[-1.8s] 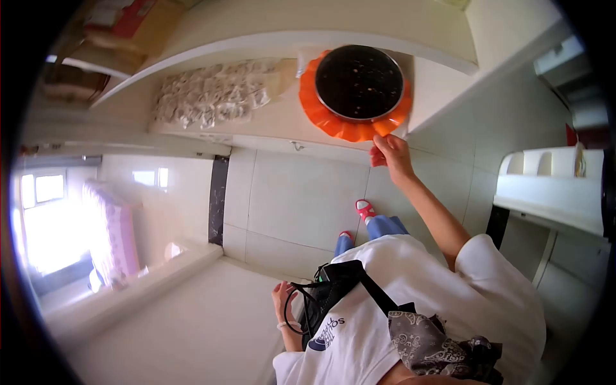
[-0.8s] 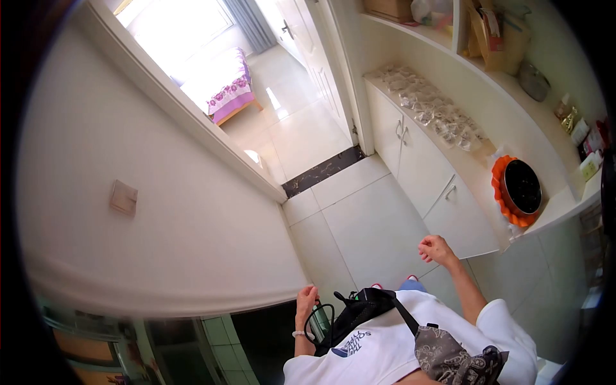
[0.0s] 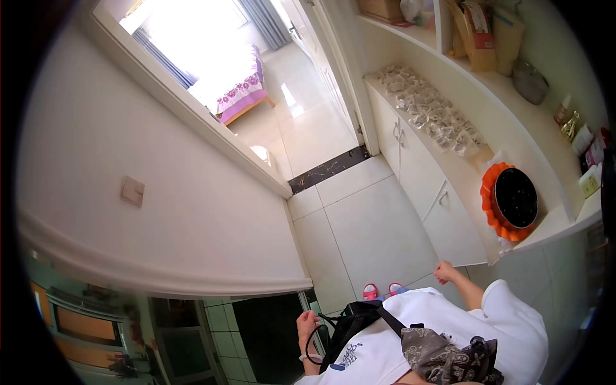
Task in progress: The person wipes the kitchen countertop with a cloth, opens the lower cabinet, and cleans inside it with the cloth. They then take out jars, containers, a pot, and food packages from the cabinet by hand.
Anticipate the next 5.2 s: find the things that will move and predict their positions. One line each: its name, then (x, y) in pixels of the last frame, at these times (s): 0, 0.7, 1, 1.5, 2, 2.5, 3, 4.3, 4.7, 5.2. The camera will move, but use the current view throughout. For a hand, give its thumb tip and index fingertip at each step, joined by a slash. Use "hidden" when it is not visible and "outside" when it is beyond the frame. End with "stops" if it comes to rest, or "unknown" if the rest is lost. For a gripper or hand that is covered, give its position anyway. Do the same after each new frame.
pink cloth: hidden hidden hidden hidden hidden (154, 345) (154, 345) (154, 345) (152, 344) (144, 298)
left hand: (313, 312)/(314, 312) (296, 296)/(299, 297) (289, 284)/(291, 286) (288, 296)/(292, 298) (295, 337)/(299, 337) (259, 370)/(264, 368) (235, 377)/(239, 376) (173, 383)/(176, 383) (158, 360)/(158, 362) (155, 339)/(151, 339)
right hand: (433, 273)/(435, 275) (404, 248)/(405, 248) (407, 250)/(409, 250) (405, 239)/(405, 239) (356, 247)/(359, 247) (280, 322)/(283, 320) (236, 339)/(239, 338) (161, 346)/(160, 343) (152, 345)/(149, 343) (144, 297)/(141, 293)

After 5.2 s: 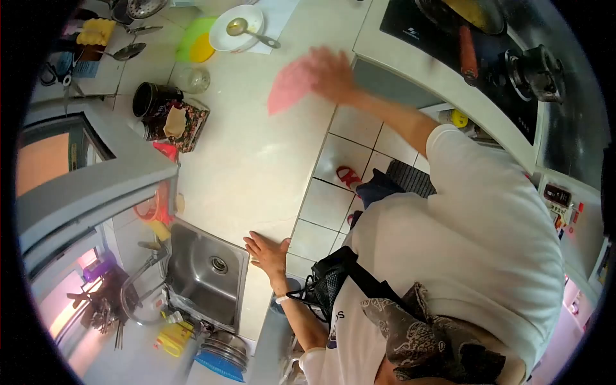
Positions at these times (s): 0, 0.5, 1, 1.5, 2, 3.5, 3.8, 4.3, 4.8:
pink cloth: (293, 83) (268, 76) (224, 75) (248, 219) (327, 20) (526, 168) (511, 168) (508, 155) (533, 97)
left hand: (290, 242)/(251, 233) (288, 241)/(249, 233) (289, 240)/(249, 233) (289, 243)/(252, 234) (290, 243)/(252, 233) (437, 208)/(425, 176) (515, 150)/(510, 140) (510, 133)/(510, 141) (474, 122)/(465, 92)
right hand: (311, 84)/(303, 65) (284, 97)/(269, 83) (228, 98)/(221, 86) (260, 225)/(251, 224) (343, 27)/(339, 19) (526, 164)/(526, 154) (512, 167)/(517, 147) (512, 156)/(506, 137) (528, 106)/(534, 94)

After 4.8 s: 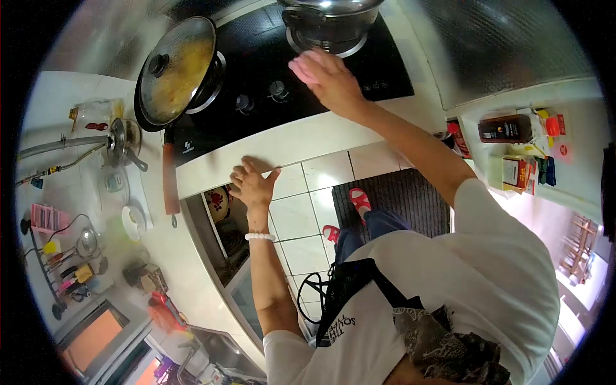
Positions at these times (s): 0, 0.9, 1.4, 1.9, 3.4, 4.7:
pink cloth: (308, 66) (331, 85) (389, 96) (389, 96) hidden hidden
left hand: (279, 172)/(244, 159) (269, 172)/(239, 159) (293, 271)/(285, 264) (325, 311)/(327, 306) (294, 180)/(290, 170) (308, 154)/(310, 145)
right hand: (318, 84)/(302, 63) (337, 101)/(318, 94) (362, 185)/(359, 175) (380, 271)/(382, 268) (319, 155)/(317, 152) (333, 156)/(326, 147)

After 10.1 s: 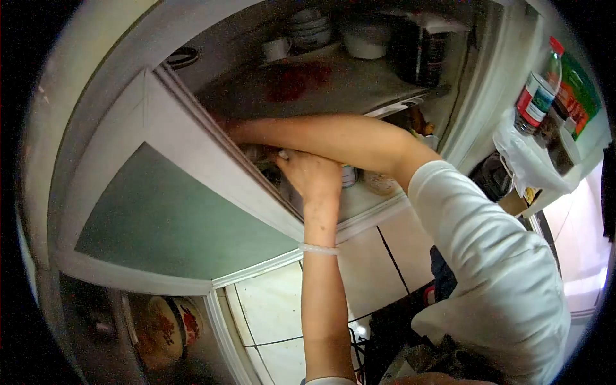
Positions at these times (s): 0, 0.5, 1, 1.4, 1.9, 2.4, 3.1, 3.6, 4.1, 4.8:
pink cloth: (224, 127) (254, 120) (283, 115) (280, 118) (370, 81) (359, 211) (292, 324) (317, 317) (328, 304) (334, 301)
left hand: (332, 146)/(309, 130) (334, 148)/(318, 122) (325, 156)/(307, 131) (329, 155)/(318, 123) (331, 160)/(322, 119) (380, 230)/(309, 186) (301, 329)/(266, 304) (318, 323)/(301, 297) (324, 310)/(314, 283) (333, 310)/(321, 281)
right hand: (203, 133)/(200, 130) (218, 163)/(216, 159) (247, 145)/(239, 137) (279, 126)/(273, 118) (374, 92)/(362, 87) (368, 206)/(344, 193) (428, 63)/(435, 62) (407, 56)/(446, 42) (401, 48)/(443, 42) (396, 47)/(437, 37)

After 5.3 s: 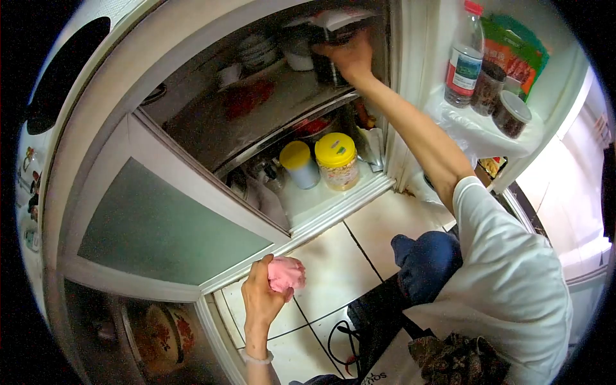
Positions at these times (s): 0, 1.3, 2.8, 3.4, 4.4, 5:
pink cloth: (286, 275) (285, 254) (290, 232) (297, 91) hidden (338, 149)
black container with plastic cover: (339, 48) (256, 71) (264, 67) (264, 67) hidden hidden
left hand: (288, 286)/(272, 256) (289, 267)/(273, 238) (297, 252)/(280, 216) (294, 144)/(271, 120) (290, 150)/(272, 124) (322, 246)/(299, 208)
right hand: (314, 49)/(346, 30) (248, 74)/(262, 41) (303, 251)/(275, 229) (295, 100)/(292, 96) (358, 84)/(351, 79) (349, 159)/(336, 148)

